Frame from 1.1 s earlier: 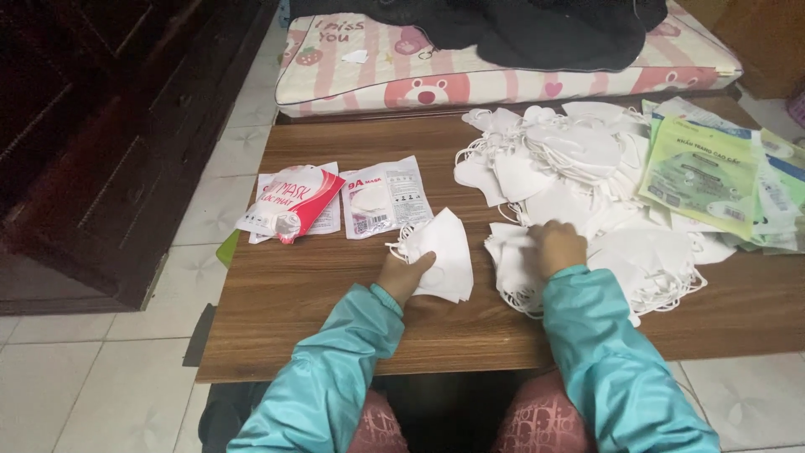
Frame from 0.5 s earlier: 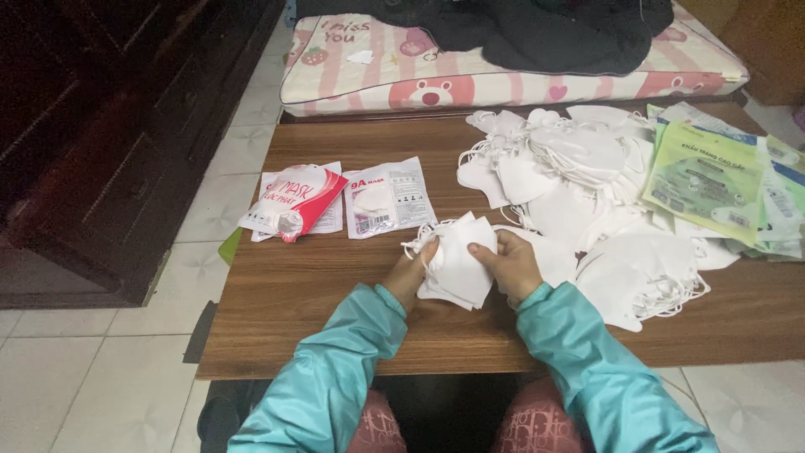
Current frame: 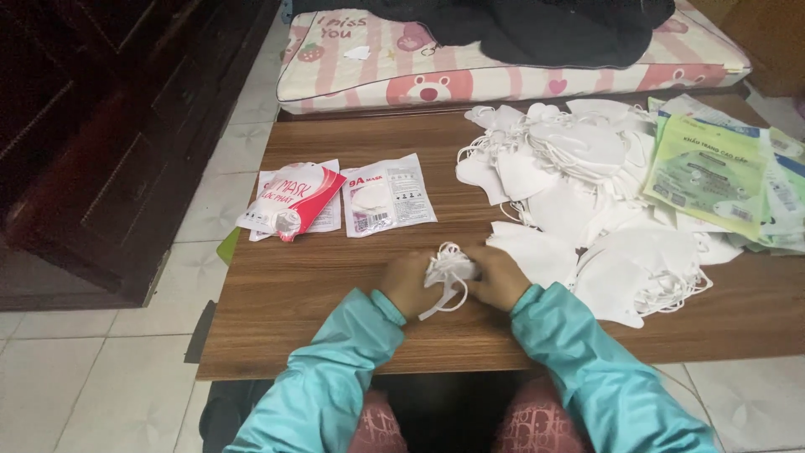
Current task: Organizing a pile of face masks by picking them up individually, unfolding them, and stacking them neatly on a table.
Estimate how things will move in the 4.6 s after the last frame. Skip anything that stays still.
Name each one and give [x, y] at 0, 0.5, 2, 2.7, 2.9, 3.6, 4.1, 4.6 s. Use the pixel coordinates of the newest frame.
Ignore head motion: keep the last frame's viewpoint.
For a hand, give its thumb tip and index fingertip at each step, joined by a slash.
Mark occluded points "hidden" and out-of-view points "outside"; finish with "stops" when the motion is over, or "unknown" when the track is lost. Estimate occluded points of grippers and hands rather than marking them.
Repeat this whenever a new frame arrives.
stack of white face masks: [450, 271] [448, 261] [443, 241] [443, 241] stops
left hand: [440, 281]/[437, 267] [438, 265]/[433, 259] [418, 235]/[430, 231] [421, 237]/[430, 234] [420, 237]/[430, 235] [427, 239]/[435, 237] stops
right hand: [458, 288]/[459, 253] [453, 266]/[470, 223] [494, 238]/[479, 223] [497, 240]/[485, 222] [490, 246]/[483, 224] [494, 242]/[494, 207] [489, 244]/[483, 219] [487, 250]/[484, 220]

